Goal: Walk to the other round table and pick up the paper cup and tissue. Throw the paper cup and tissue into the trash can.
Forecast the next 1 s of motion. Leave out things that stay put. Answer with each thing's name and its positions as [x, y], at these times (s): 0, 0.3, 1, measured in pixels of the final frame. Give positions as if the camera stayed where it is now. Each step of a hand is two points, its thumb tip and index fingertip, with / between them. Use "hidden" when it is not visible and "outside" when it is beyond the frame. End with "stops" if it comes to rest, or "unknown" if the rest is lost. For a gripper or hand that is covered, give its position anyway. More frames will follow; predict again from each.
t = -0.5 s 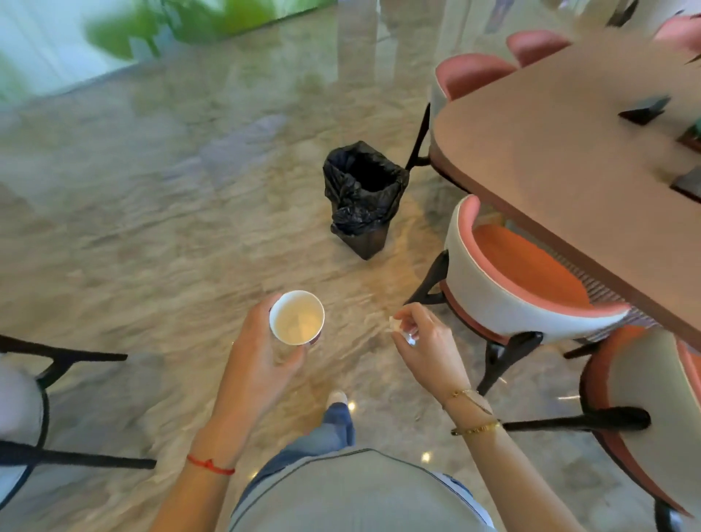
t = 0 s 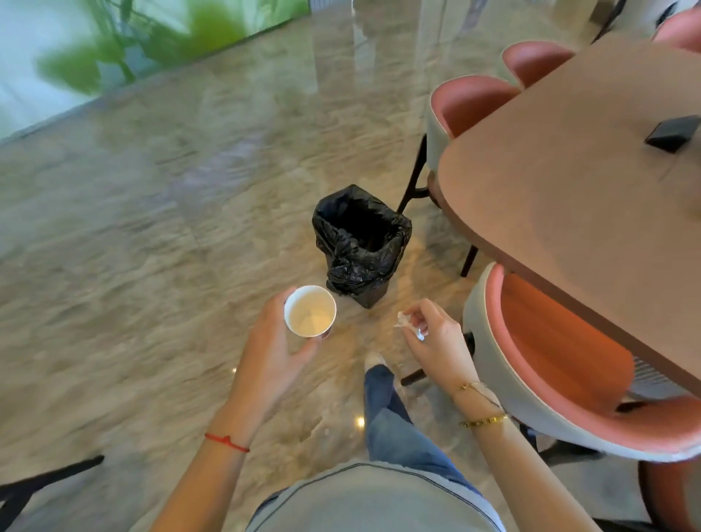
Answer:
white paper cup: [310, 313] [328, 208] [350, 147]
crumpled white tissue: [412, 326] [405, 223] [381, 160]
left hand: [320, 339]/[299, 291] [339, 223]/[320, 192] [355, 156]/[342, 137]
right hand: [404, 327]/[405, 318] [399, 222]/[398, 217] [381, 159]/[382, 157]

